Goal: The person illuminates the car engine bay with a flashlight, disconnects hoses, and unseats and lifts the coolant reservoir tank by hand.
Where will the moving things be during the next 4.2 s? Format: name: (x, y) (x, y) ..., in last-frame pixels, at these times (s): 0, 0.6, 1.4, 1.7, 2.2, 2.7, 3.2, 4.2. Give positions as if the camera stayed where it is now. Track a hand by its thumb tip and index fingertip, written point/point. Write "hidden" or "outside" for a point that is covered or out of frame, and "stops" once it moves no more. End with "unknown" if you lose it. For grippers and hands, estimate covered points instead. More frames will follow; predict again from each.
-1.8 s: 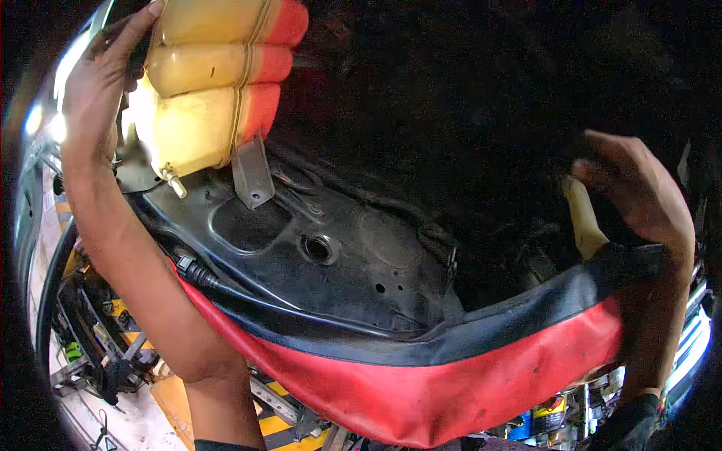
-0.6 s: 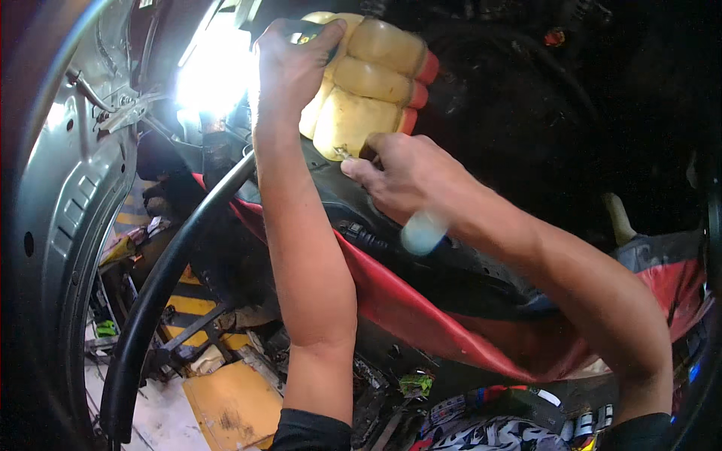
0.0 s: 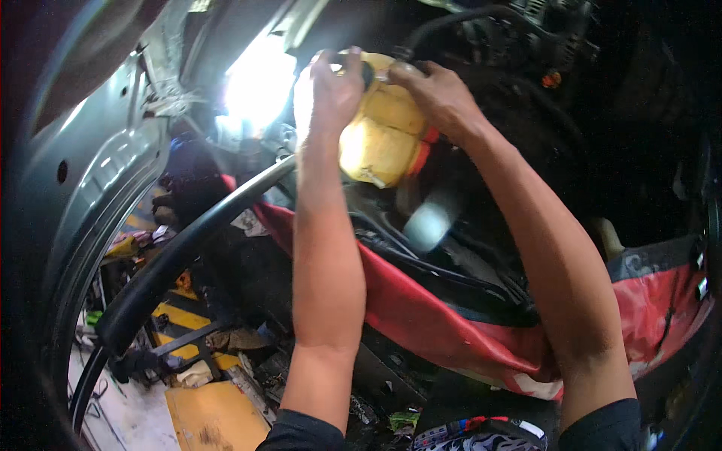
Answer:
corded work light with black handle: (243, 122) (249, 121) (431, 264) (564, 262) (534, 260) stops
left hand: (355, 46)/(337, 57) (247, 199)/(235, 195) (404, 348)/(388, 306) (531, 315)/(554, 256) (409, 151)/(397, 137) (334, 131)/(332, 113) (300, 95)/(295, 83) (384, 81)/(362, 53)
right hand: (382, 72)/(414, 74) (374, 81)/(396, 81) (373, 80)/(393, 97) (373, 79)/(388, 83) (370, 78)/(399, 91) (381, 79)/(400, 89) (390, 80)/(403, 87) (396, 70)/(395, 74)

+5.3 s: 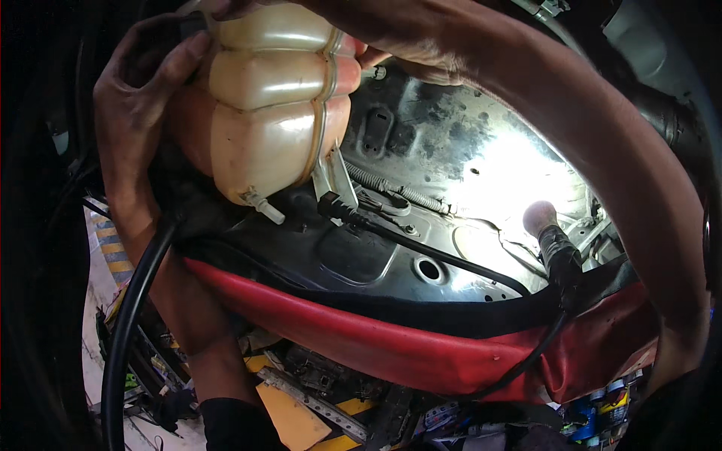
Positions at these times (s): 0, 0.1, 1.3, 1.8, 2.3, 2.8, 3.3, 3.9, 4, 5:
translucent coolant reservoir tank: (265, 96) (264, 101) (248, 105) (255, 104) (255, 102) (259, 105) (265, 104) (263, 107) (263, 106) (285, 102)
left hand: (200, 45)/(178, 25) (204, 47)/(182, 26) (235, 84)/(209, 40) (235, 91)/(203, 46) (239, 85)/(208, 46) (208, 92)/(183, 53) (206, 77)/(186, 33) (205, 61)/(185, 45) (204, 62)/(184, 47) (251, 81)/(209, 29)
right hand: outside/(246, 2) outside/(245, 9) (269, 27)/(325, 6) (289, 38)/(344, 7) outside/(358, 13) (368, 70)/(362, 115) (361, 77)/(318, 134) (355, 83)/(312, 141) (354, 84)/(311, 142) (371, 89)/(353, 125)

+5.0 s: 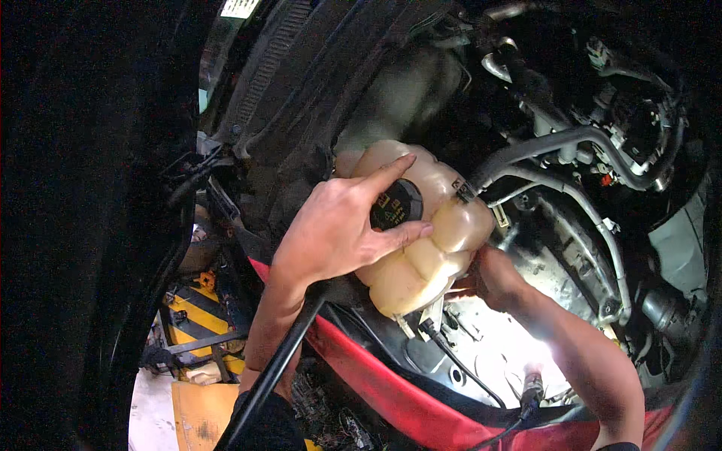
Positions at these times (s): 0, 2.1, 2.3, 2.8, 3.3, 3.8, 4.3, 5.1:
translucent coolant reservoir tank: (420, 231) (385, 224) (404, 231) (412, 229) (421, 231) (424, 234) (405, 238) (419, 239)
left hand: (424, 236)/(404, 159) (364, 210)/(325, 131) (383, 220)/(351, 137) (376, 210)/(318, 132) (393, 214)/(325, 129) (419, 228)/(360, 132) (371, 223)/(357, 155) (421, 238)/(419, 162)
right hand: (471, 237)/(446, 253) (595, 359)/(601, 329) (563, 359)/(560, 330) (446, 290)/(442, 289) (443, 293)/(437, 299) (437, 294)/(433, 294) (433, 293)/(438, 287) (445, 199)/(500, 172)

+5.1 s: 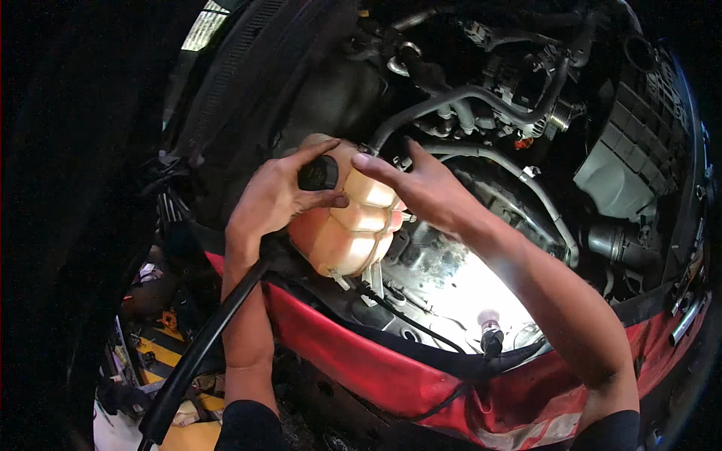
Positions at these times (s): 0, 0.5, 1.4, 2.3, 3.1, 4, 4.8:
translucent coolant reservoir tank: (344, 209) (337, 209) (332, 208) (332, 209) (350, 219) (357, 235) (359, 234)
left hand: (345, 205)/(336, 145) (348, 205)/(327, 140) (242, 63)/(238, 63) (230, 340)/(242, 339) (326, 145)/(337, 143) (332, 145)/(333, 141) (318, 148)/(326, 142)
right hand: (354, 161)/(411, 149) (349, 178)/(375, 158) (354, 181)/(378, 160) (355, 183)/(381, 160) (345, 179)/(369, 163) (349, 153)/(346, 145) (339, 159)/(329, 128)

